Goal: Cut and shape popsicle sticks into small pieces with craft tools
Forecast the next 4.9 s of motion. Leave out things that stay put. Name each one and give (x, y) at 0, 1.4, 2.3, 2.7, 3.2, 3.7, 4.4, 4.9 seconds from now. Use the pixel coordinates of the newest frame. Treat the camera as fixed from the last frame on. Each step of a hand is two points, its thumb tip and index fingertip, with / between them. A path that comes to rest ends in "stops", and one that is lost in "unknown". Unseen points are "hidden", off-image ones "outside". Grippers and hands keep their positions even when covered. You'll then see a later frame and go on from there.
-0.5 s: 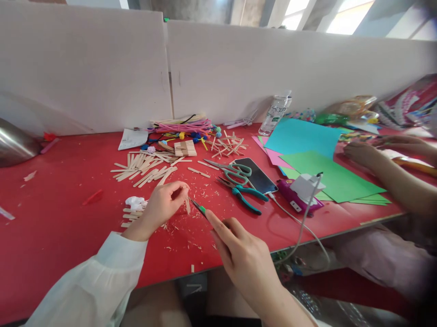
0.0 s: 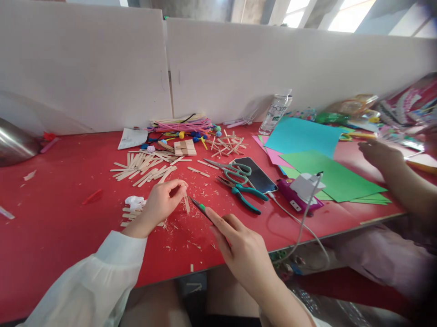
green and black utility knife: (204, 211) (204, 217) (203, 215) (206, 220) (204, 215) (206, 220) (202, 213) (201, 214)
right hand: (220, 226)/(206, 210) (217, 231)/(206, 213) (217, 233)/(206, 214) (217, 235)/(207, 217) (218, 233)/(207, 215) (217, 233)/(207, 215) (219, 236)/(206, 214) (215, 238)/(205, 215)

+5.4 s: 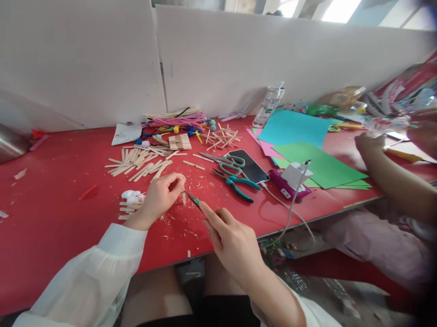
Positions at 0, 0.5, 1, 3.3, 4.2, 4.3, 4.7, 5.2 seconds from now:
green and black utility knife: (197, 203) (197, 204) (209, 207) (205, 215) (205, 211) stops
left hand: (184, 180)/(185, 184) (184, 180)/(185, 184) (182, 179)/(181, 183) (183, 181)/(186, 188) (179, 183)/(178, 191) stops
right hand: (211, 222)/(200, 204) (210, 223)/(200, 204) (220, 223)/(210, 204) (213, 228)/(206, 209) (217, 226)/(206, 210) stops

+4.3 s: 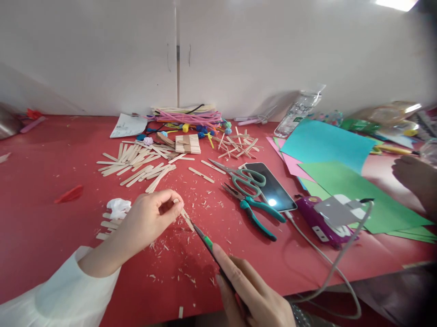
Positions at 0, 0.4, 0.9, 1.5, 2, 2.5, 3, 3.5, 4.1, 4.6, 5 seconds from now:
green and black utility knife: (210, 247) (211, 247) (211, 245) (214, 256) (214, 246) (217, 252) (220, 252) (214, 248) (220, 262) (223, 248) (229, 243)
wooden popsicle stick: (187, 219) (187, 218) (188, 219) (188, 220) (190, 217) (195, 219) (190, 218) (190, 219) (192, 220) (201, 212) (206, 209)
left hand: (181, 202)/(177, 214) (181, 202)/(178, 213) (181, 202)/(178, 214) (184, 205)/(181, 215) (184, 204)/(181, 213) (186, 207)/(184, 217) (184, 201)/(179, 210) (186, 203)/(187, 209) (187, 207)/(189, 212) (189, 200)/(183, 207) (196, 217)/(195, 213)
right hand: (227, 277)/(214, 248) (229, 276)/(215, 247) (228, 278)/(215, 249) (219, 277)/(214, 245) (229, 279)/(217, 249) (241, 295)/(209, 252) (237, 286)/(225, 253) (230, 280)/(218, 245) (223, 284)/(217, 249) (236, 284)/(228, 250) (242, 279)/(236, 246)

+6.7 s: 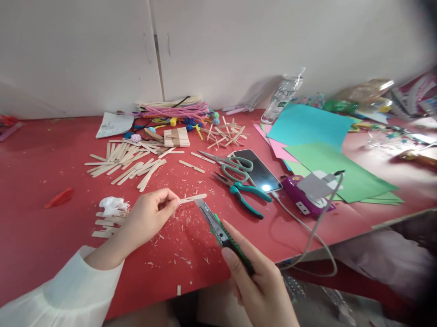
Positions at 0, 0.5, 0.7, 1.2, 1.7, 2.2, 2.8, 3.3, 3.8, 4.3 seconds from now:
green and black utility knife: (219, 231) (218, 227) (214, 230) (208, 227) (202, 230) (201, 232) (194, 230) (199, 232) (194, 228) (195, 228)
wooden popsicle stick: (191, 199) (196, 193) (194, 192) (185, 200) (179, 207) stops
left hand: (180, 200)/(176, 209) (185, 201)/(181, 206) (186, 205)/(183, 210) (189, 212)/(185, 197) (179, 195)/(180, 206) (175, 193)/(181, 192) (176, 193)/(182, 195) stops
right hand: (227, 251)/(222, 223) (228, 248)/(222, 217) (222, 247)/(217, 218) (220, 252)/(209, 225) (215, 257)/(203, 227) (212, 259)/(203, 229) (211, 268)/(197, 232) (215, 264)/(204, 230) (209, 261)/(198, 229) (215, 264)/(198, 233)

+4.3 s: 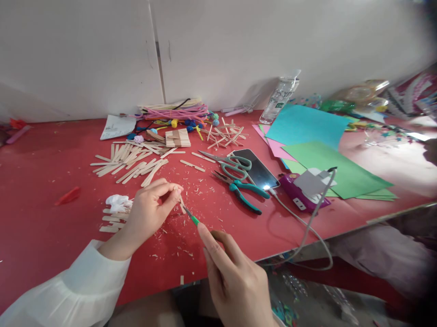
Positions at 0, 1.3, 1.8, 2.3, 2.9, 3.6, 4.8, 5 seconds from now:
green and black utility knife: (196, 222) (203, 227) (201, 222) (201, 223) (205, 228) (201, 222) (211, 215) (214, 214)
left hand: (179, 189)/(182, 194) (178, 190)/(182, 198) (178, 190)/(180, 197) (180, 192)/(182, 197) (178, 189)/(180, 198) (178, 190)/(180, 198) (174, 186)/(174, 191) (172, 186)/(173, 185)
right hand: (216, 254)/(199, 227) (214, 251)/(203, 225) (217, 250)/(205, 224) (216, 252)/(205, 223) (213, 238)/(205, 221) (217, 247)/(204, 223) (218, 232)/(214, 209) (217, 228)/(217, 205)

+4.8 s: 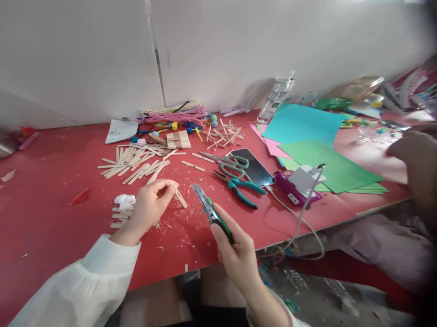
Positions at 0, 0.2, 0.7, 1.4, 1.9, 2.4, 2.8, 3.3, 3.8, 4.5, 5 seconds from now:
green and black utility knife: (211, 211) (214, 210) (213, 209) (212, 208) (206, 220) (204, 217) (206, 219) (204, 218) (207, 218) (202, 222) (205, 223)
wooden popsicle stick: (181, 198) (179, 200) (176, 193) (173, 190) (186, 206) (184, 201) (185, 198) (186, 201) (182, 202) (182, 206) (185, 206)
left hand: (177, 185)/(177, 190) (175, 185)/(176, 185) (170, 180)/(170, 185) (161, 181)/(160, 190) (173, 201)/(174, 203) (174, 195)/(173, 205) (177, 194)/(176, 205) (176, 196)/(176, 206) (172, 199)/(172, 210) (171, 201)/(171, 211) (172, 204)/(173, 213)
right hand: (218, 225)/(214, 205) (217, 222)/(216, 202) (215, 223)/(216, 203) (215, 220)/(210, 208) (222, 240)/(207, 218) (221, 237)/(205, 218) (224, 240)/(208, 219) (225, 239)/(203, 220) (226, 237)/(209, 220) (222, 241)/(197, 224) (233, 241)/(201, 228)

